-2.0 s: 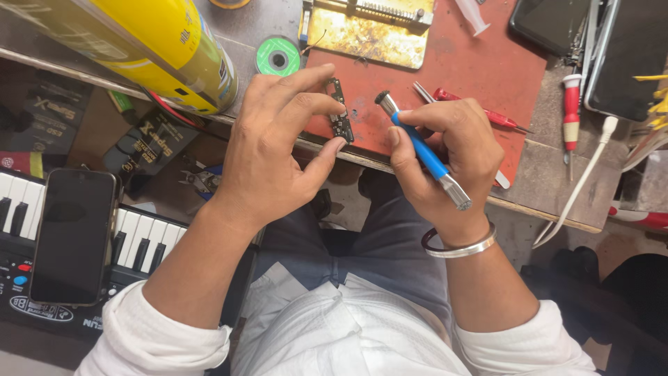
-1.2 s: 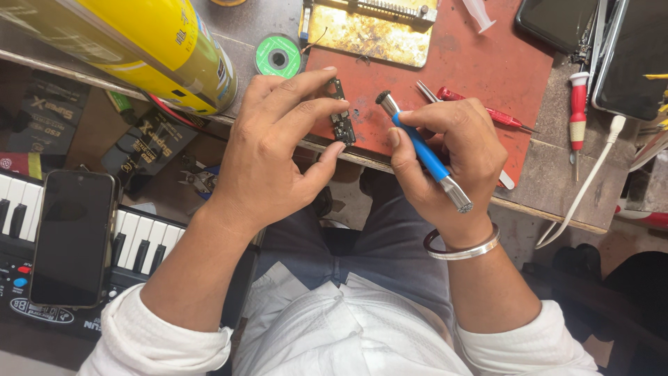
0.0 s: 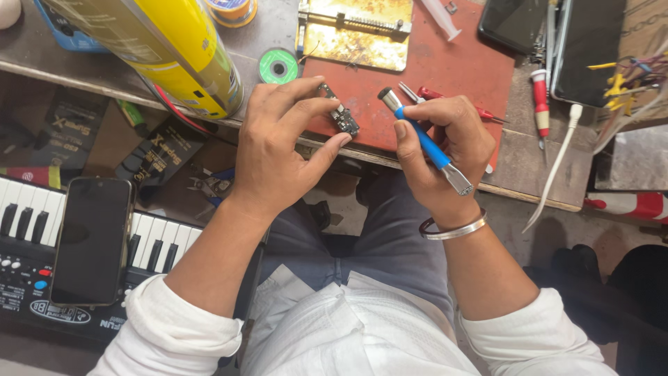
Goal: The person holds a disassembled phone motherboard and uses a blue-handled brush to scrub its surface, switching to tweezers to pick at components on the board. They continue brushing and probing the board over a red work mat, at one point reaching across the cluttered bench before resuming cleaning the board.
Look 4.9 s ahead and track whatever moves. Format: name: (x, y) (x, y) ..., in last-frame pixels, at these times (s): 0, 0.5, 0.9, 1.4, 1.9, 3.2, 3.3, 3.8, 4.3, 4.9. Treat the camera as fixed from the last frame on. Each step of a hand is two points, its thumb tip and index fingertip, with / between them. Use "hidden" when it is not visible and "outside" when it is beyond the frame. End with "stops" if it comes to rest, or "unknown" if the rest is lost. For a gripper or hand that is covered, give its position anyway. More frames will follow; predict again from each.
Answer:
small black phone circuit board: (337, 111) (339, 110) (340, 109) (339, 111) (338, 113) (338, 119) (338, 120) (330, 126) (322, 118) (314, 114)
blue-handled brush: (426, 142) (398, 167) (404, 165) (401, 167) (402, 168) (423, 156) (422, 157) (501, 144) (559, 138) (513, 110)
left hand: (343, 138)/(331, 103) (341, 139)/(331, 106) (341, 138)/(333, 107) (341, 139)/(330, 108) (343, 138)/(330, 111) (348, 139)/(325, 116) (348, 140)/(323, 116) (346, 138)/(323, 115) (338, 129)/(318, 109) (333, 122)/(311, 105)
right hand: (400, 119)/(414, 110) (376, 155)/(386, 145) (381, 157)/(386, 147) (376, 158)/(381, 147) (375, 157)/(379, 147) (396, 137)/(409, 132) (395, 139)/(407, 133) (500, 136)/(502, 133) (557, 152)/(554, 117) (493, 125)/(488, 102)

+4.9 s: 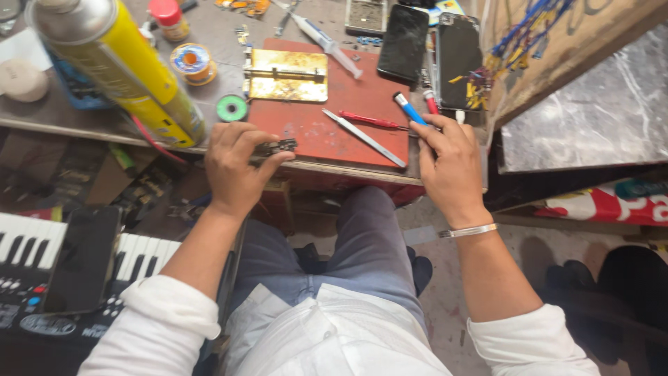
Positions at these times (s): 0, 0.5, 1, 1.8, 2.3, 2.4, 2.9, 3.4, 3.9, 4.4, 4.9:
small black phone circuit board: (274, 147) (282, 147) (291, 145) (296, 152) stops
silver tweezers: (364, 138) (365, 137) (354, 124) (372, 122) (357, 153) stops
left hand: (291, 153)/(271, 141) (296, 155)/(277, 139) (298, 153)/(285, 136) (299, 159)/(292, 144) stops
right hand: (422, 141)/(413, 124) (389, 156)/(386, 142) (360, 132)/(358, 121) (351, 141)/(348, 132) (337, 160)/(334, 151) stops

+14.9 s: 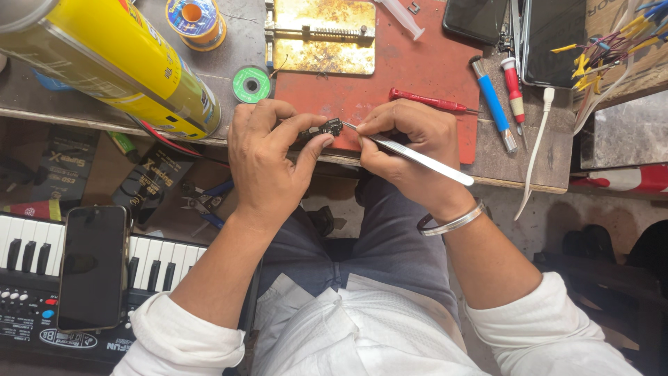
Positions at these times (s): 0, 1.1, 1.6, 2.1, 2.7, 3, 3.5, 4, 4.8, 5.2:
small black phone circuit board: (320, 129) (320, 129) (320, 133) (321, 121) (327, 123) (325, 123) (323, 115) (322, 101) (329, 99) (328, 103)
silver tweezers: (408, 153) (407, 150) (409, 150) (413, 150) (411, 145) (408, 143) (404, 136) (389, 112) (401, 113) (402, 113)
left hand: (330, 137)/(319, 122) (332, 137)/(319, 122) (330, 139)/(325, 131) (317, 126)/(312, 116) (322, 133)/(318, 116) (323, 133)/(318, 118) (320, 125)/(317, 108) (315, 110)/(314, 96) stops
right hand: (366, 140)/(367, 129) (364, 139)/(365, 128) (368, 133)/(372, 124) (369, 131)/(375, 123) (369, 128)/(376, 121) (367, 122)/(375, 118) (359, 119)/(367, 112) (352, 101)/(362, 95) (357, 104)/(368, 97) (359, 100)/(368, 98)

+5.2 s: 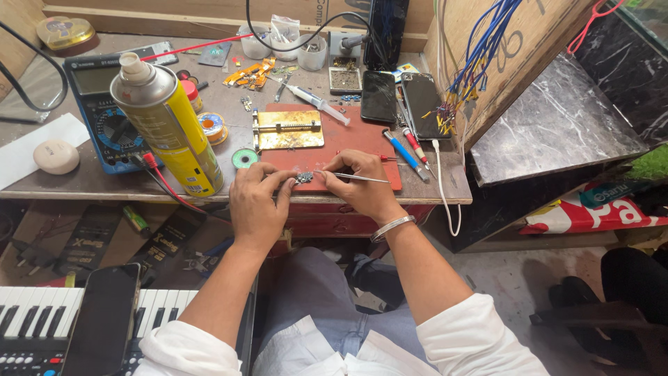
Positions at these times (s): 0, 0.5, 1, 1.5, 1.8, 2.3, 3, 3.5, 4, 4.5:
small black phone circuit board: (300, 179) (301, 179) (301, 180) (294, 181) (291, 181) stops
silver tweezers: (354, 176) (354, 188) (352, 192) (344, 191) (344, 181) (342, 188) stops
right hand: (321, 172)/(328, 170) (326, 181)/(332, 175) (328, 186)/(325, 179) (325, 183)/(320, 180) (315, 168)/(320, 165) stops

